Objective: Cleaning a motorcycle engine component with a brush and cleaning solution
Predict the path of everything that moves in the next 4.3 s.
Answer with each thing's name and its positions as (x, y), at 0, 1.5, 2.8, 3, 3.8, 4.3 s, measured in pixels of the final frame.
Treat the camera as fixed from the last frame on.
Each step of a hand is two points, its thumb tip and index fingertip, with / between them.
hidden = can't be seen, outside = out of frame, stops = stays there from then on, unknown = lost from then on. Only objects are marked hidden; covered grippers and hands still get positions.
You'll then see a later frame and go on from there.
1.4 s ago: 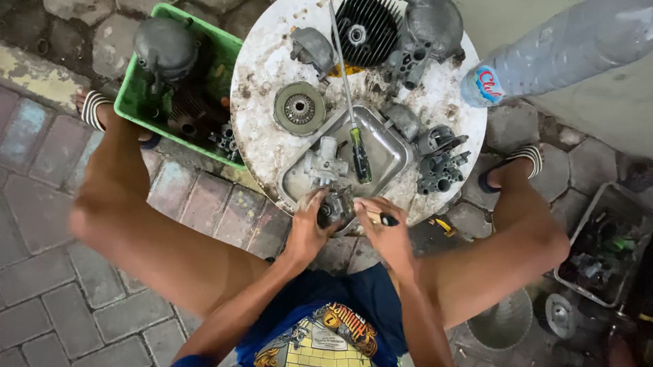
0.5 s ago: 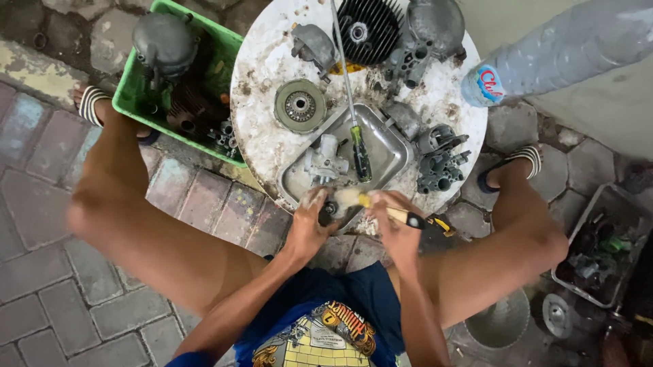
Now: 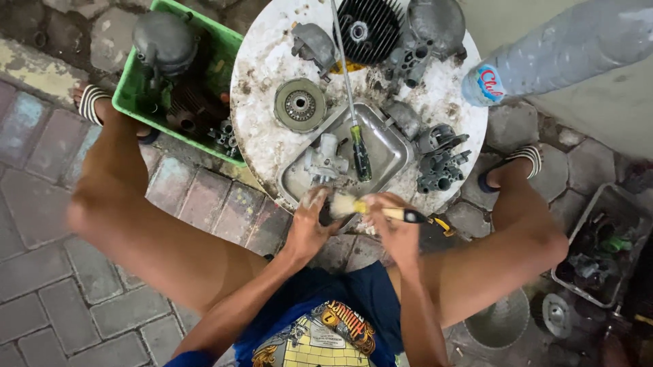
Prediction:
wooden paintbrush with black tip: (377, 209) (387, 205) (363, 233) (358, 239) (365, 230) (370, 226)
left hand: (341, 216)/(329, 185) (336, 215)/(318, 188) (324, 197)/(333, 194) (321, 195)/(337, 197) (332, 186)/(344, 191) (324, 198)/(345, 193)
right hand: (371, 208)/(366, 202) (378, 200)/(376, 194) (350, 236)/(340, 216) (347, 242)/(332, 229) (347, 227)/(339, 218) (348, 219)/(346, 210)

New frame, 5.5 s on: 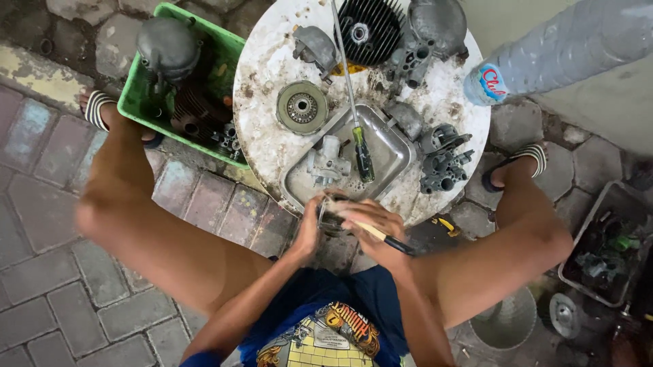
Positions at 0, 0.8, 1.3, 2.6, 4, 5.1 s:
wooden paintbrush with black tip: (370, 229) (370, 232) (360, 244) (373, 228) (366, 221) (376, 218)
left hand: (320, 194)/(339, 191) (322, 193)/(334, 196) (322, 184)/(341, 192) (333, 192)/(348, 190) (315, 186)/(339, 183) (317, 192)/(339, 187)
right hand: (343, 219)/(336, 215) (356, 227)/(348, 212) (336, 237)/(328, 224) (350, 216)/(348, 207) (350, 216)/(345, 211) (350, 209)/(346, 202)

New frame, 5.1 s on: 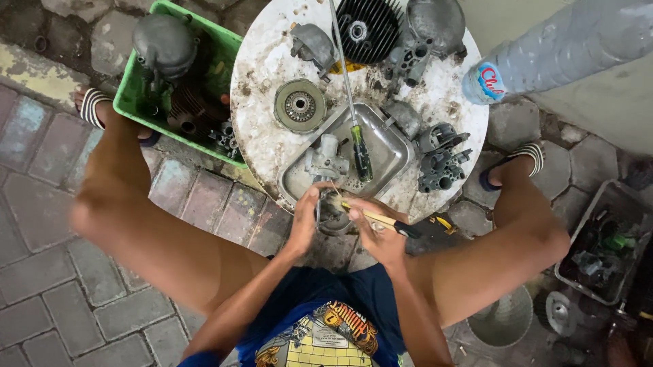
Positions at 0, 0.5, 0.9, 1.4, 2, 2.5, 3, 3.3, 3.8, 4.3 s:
wooden paintbrush with black tip: (374, 217) (374, 212) (392, 206) (368, 221) (367, 219) (362, 227) (363, 236) (362, 235) (365, 233) (362, 221)
right hand: (349, 207)/(345, 201) (355, 207)/(352, 200) (385, 197)/(378, 197) (344, 219)/(342, 211) (345, 225)/(342, 219) (344, 225)/(341, 220) (342, 226)/(336, 219) (344, 234)/(337, 220) (347, 221)/(340, 210) (338, 226)/(335, 223)

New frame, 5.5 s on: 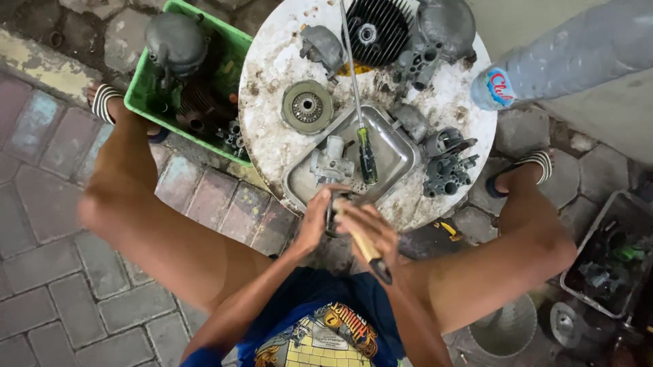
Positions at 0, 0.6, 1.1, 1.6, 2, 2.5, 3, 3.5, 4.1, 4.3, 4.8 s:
wooden paintbrush with black tip: (363, 243) (365, 235) (372, 235) (377, 219) (374, 222) (376, 221) (367, 238) (369, 230) (366, 227) (365, 230) (373, 219)
left hand: (327, 186)/(347, 183) (324, 191)/(351, 191) (327, 193)/(350, 193) (314, 188)/(340, 187) (312, 192)/(340, 189) (322, 195)/(345, 192) (323, 194)/(345, 193) (319, 190)/(341, 190) (318, 192)/(341, 192) (321, 187)/(343, 189) (316, 189)/(341, 188)
right hand: (346, 237)/(340, 221) (353, 227)/(342, 219) (350, 227)/(341, 219) (356, 215)/(353, 210) (346, 215)/(347, 211) (353, 218)/(352, 206) (356, 238)/(344, 220) (347, 223)/(335, 216) (346, 223)/(344, 220) (344, 222)/(335, 215) (345, 217)/(347, 214)

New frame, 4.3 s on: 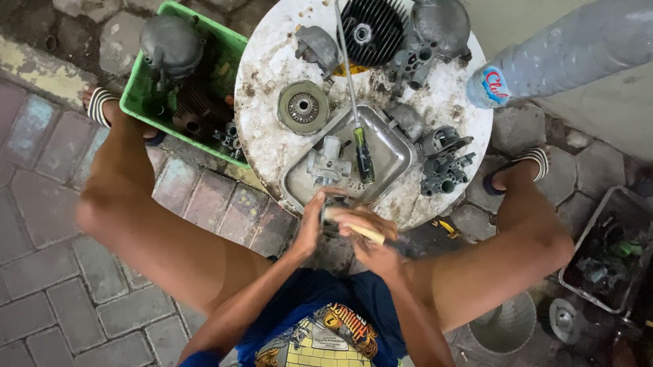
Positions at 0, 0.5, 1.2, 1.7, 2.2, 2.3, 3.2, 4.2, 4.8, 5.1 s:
wooden paintbrush with black tip: (363, 230) (371, 219) (357, 241) (364, 233) (371, 225) (369, 232) (371, 230) (372, 230) (378, 239) (376, 238)
left hand: (319, 187)/(341, 190) (315, 190)/(339, 188) (318, 193)/(339, 193) (321, 194)/(342, 192) (315, 191)/(337, 190) (320, 192)/(343, 191) (323, 196)/(344, 194) (324, 193)/(342, 198) (329, 195)/(344, 202) (327, 199)/(346, 208)
right hand: (342, 222)/(333, 215) (344, 217)/(345, 214) (345, 242)/(329, 222) (342, 219)/(337, 215) (367, 231)/(354, 228) (344, 220)/(345, 214) (349, 220)/(346, 213) (352, 214)/(345, 210) (352, 216)/(347, 212) (349, 214)/(343, 218)

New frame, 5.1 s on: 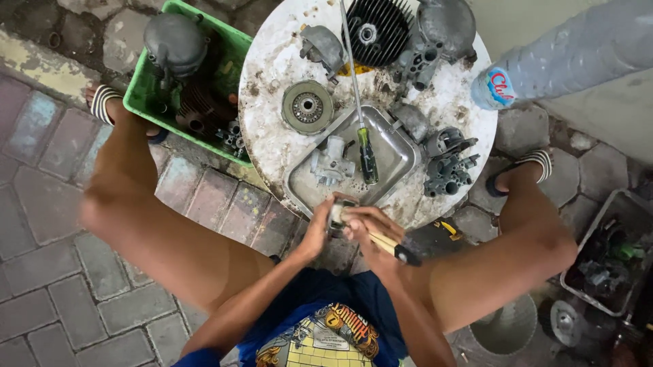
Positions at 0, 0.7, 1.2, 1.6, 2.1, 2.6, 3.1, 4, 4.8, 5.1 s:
wooden paintbrush with black tip: (377, 239) (378, 228) (375, 222) (378, 223) (401, 232) (383, 223) (380, 227) (380, 231) (381, 224) (379, 231)
left hand: (329, 199)/(347, 208) (330, 195)/(353, 197) (321, 191)/(344, 191) (318, 192)/(341, 189) (318, 192)/(344, 191) (322, 194)/(348, 195) (327, 194)/(348, 195) (334, 193)/(355, 196) stops
right hand: (351, 215)/(344, 219) (354, 215)/(353, 225) (371, 218)/(365, 207) (361, 207)/(353, 212) (391, 215)/(373, 218) (376, 206)/(365, 208) (360, 214)/(356, 212) (359, 212)/(354, 208) (368, 208)/(359, 204) (357, 217)/(349, 212)

